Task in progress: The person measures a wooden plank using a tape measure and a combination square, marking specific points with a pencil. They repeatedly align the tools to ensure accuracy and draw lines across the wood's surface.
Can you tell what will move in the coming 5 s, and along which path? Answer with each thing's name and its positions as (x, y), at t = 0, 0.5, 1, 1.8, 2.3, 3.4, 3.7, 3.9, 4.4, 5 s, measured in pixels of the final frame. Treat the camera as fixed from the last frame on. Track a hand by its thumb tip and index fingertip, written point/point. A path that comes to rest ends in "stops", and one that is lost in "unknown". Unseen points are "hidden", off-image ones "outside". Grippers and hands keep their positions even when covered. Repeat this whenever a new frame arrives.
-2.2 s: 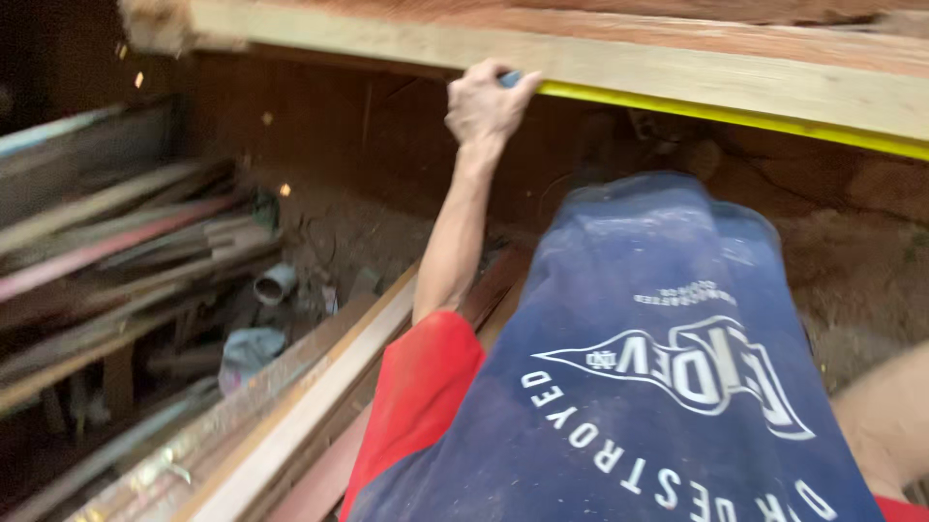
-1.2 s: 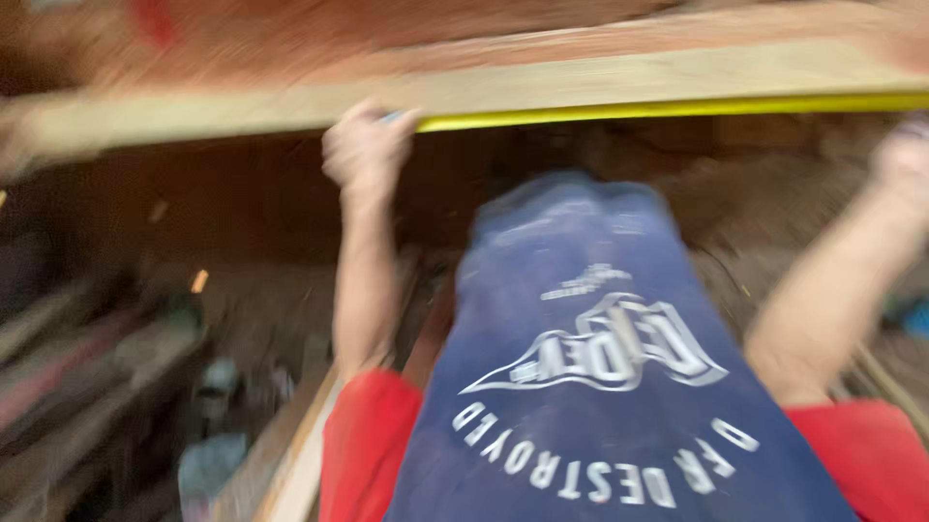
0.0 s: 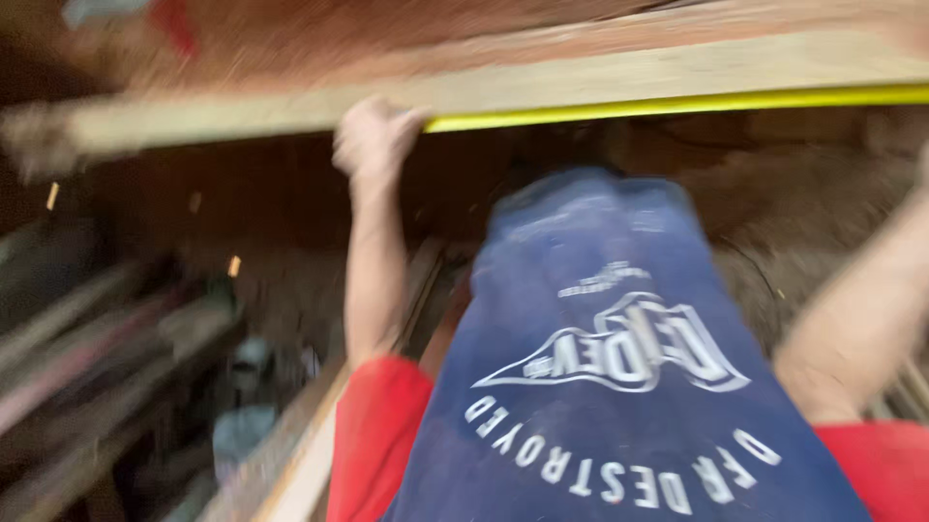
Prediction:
black and orange tape measure: (418, 122) (470, 91) (467, 131) outside outside stops
long reddish wooden plank: (537, 84) (537, 84) (537, 84) (537, 84) (512, 80) outside outside outside outside outside
dark marking pen: hidden hidden hidden outside (575, 59) outside outside outside outside outside
left hand: (425, 117)/(402, 126) (425, 105)/(410, 108) (452, 139)/(425, 131) outside (518, 110)/(526, 106) (354, 0)/outside outside outside outside/(643, 4) outside

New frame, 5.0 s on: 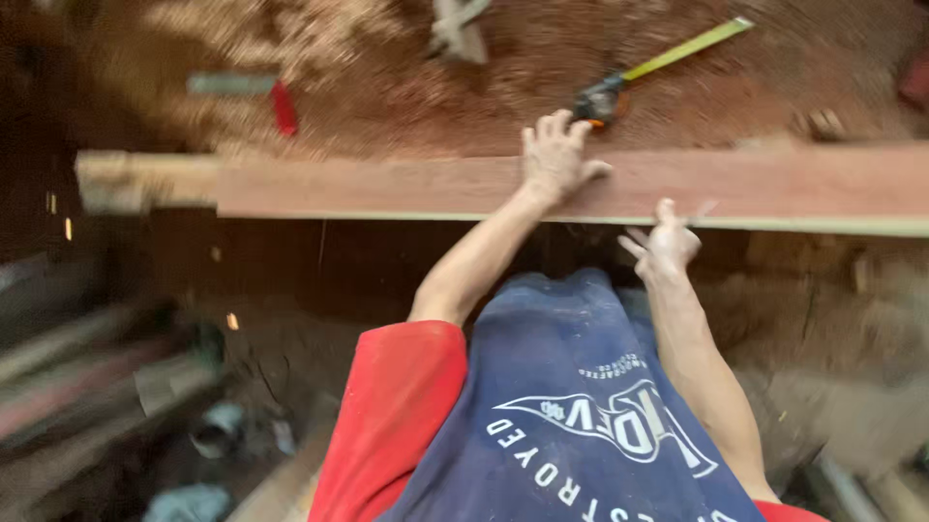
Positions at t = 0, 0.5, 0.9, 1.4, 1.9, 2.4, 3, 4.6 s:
long reddish wooden plank: (624, 186) (463, 217) (351, 220) (282, 240) stops
red-handled metal square: (261, 88) (261, 88) (261, 88) (222, 98) (194, 107) (154, 103) (199, 250) (257, 234)
dark marking pen: (685, 222) (573, 201) (352, 114) (319, 40) (296, 53) (276, 85) (322, 162) (271, 183)
left hand: (604, 166)/(581, 125) (450, 209)/(417, 198) (326, 189)/(285, 211) (315, 183)/(296, 207) (327, 179)/(318, 204) (260, 163)/(276, 155) (320, 232)/(325, 225) (326, 216)/(344, 220)
right hand: (667, 199)/(667, 208) (541, 207)/(563, 220) (344, 143)/(354, 145) (313, 70)/(323, 65) (296, 89)/(308, 78) (271, 86)/(271, 91) (323, 172)/(340, 190) (265, 187)/(274, 185)

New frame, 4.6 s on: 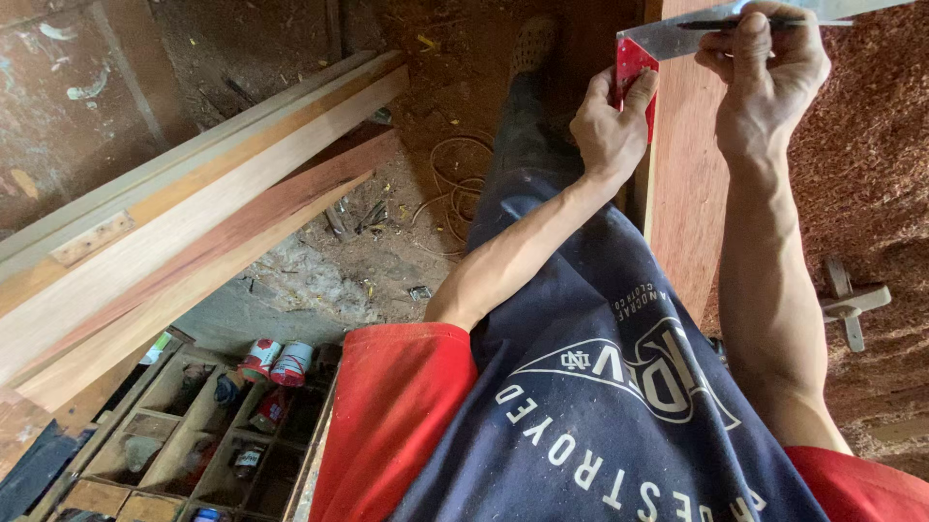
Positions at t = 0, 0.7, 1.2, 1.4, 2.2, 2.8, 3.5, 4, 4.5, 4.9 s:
dark marking pen: (758, 23) (735, 17) (720, 12) (716, 11) (776, 44) (712, 19) (778, 42) (821, 58) (805, 60) (752, 26)

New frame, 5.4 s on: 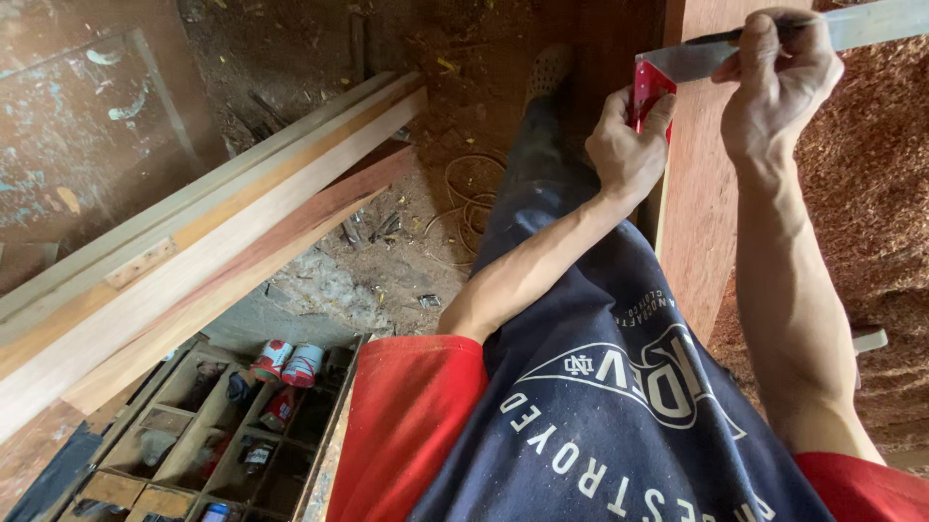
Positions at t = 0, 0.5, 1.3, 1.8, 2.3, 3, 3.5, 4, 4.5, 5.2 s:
red-handled metal square: (682, 61) (690, 55) (751, 214) (647, 322) (697, 279) (689, 282) (697, 282) stops
dark marking pen: (740, 35) (823, 11) (722, 272) (624, 339) (644, 290) (611, 327) (648, 331) (681, 331) (708, 324) (695, 338)
left hand: (669, 94)/(644, 92) (670, 88)/(646, 87) (697, 260)/(731, 250) (682, 277)/(711, 283) (642, 271)/(689, 289) (646, 264)/(681, 288) stops
right hand: (763, 24)/(747, 29) (826, 15)/(803, 23) (697, 254)/(702, 283) (635, 315)/(624, 330) (661, 269)/(640, 289) (614, 337)/(616, 317) (660, 334)/(656, 321) (693, 334)/(688, 321) (722, 325)/(717, 313) (702, 336)/(695, 334)

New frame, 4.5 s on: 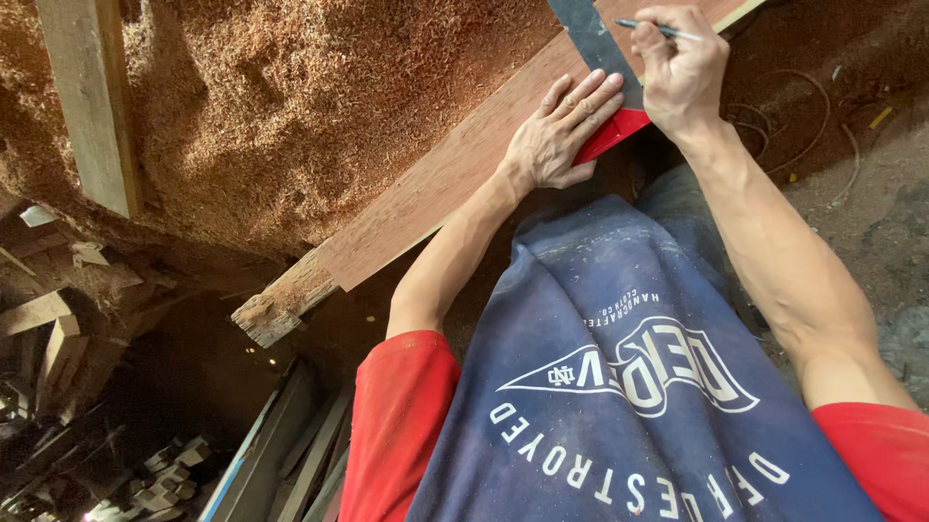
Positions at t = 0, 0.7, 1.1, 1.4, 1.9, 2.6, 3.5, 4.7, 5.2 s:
red-handled metal square: (605, 61) (607, 68) (615, 81) (622, 89) (618, 83) (602, 59) (613, 80) stops
dark marking pen: (660, 29) (675, 60) (693, 113) (747, 133) (738, 146) (671, 46) (745, 88) (698, 81) (653, 55)
right hand: (640, 26)/(640, 21) (665, 55)/(668, 64) (688, 103)/(692, 111) (743, 125)/(729, 131) (735, 130)/(723, 137) (659, 41)/(655, 38) (740, 86)/(727, 86) (691, 74)/(678, 78) (637, 45)/(632, 64)

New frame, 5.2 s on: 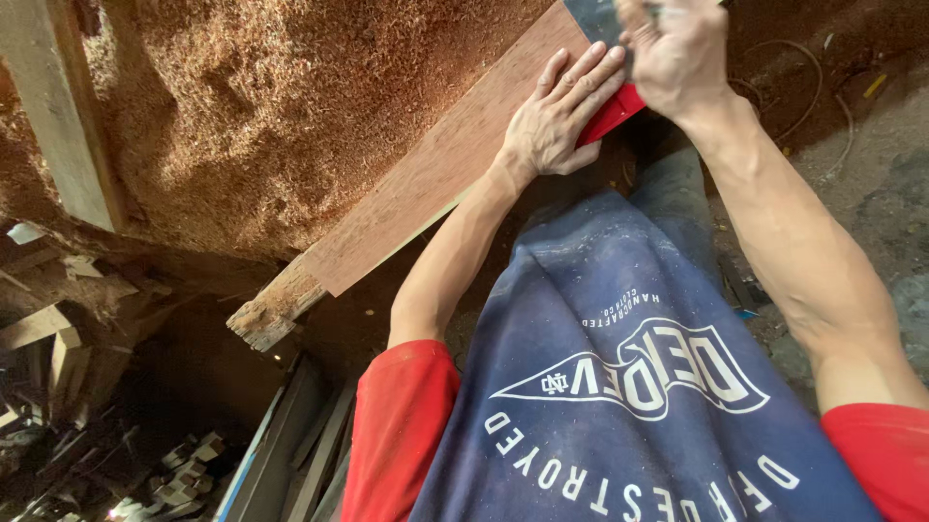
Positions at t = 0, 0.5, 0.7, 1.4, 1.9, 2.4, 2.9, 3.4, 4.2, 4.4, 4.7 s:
red-handled metal square: (608, 36) (633, 55) (630, 51) (623, 45) (616, 33) (624, 24) outside outside outside outside outside
dark marking pen: (653, 7) (701, 49) (720, 65) (754, 80) (690, 5) (678, 41) (692, 15) outside outside outside outside
left hand: (595, 149)/(620, 66) (594, 146)/(621, 62) (595, 145)/(622, 63) (599, 148)/(623, 66) (598, 147)/(623, 62) (606, 147)/(633, 60) (604, 128)/(633, 38) (701, 17)/outside outside outside outside

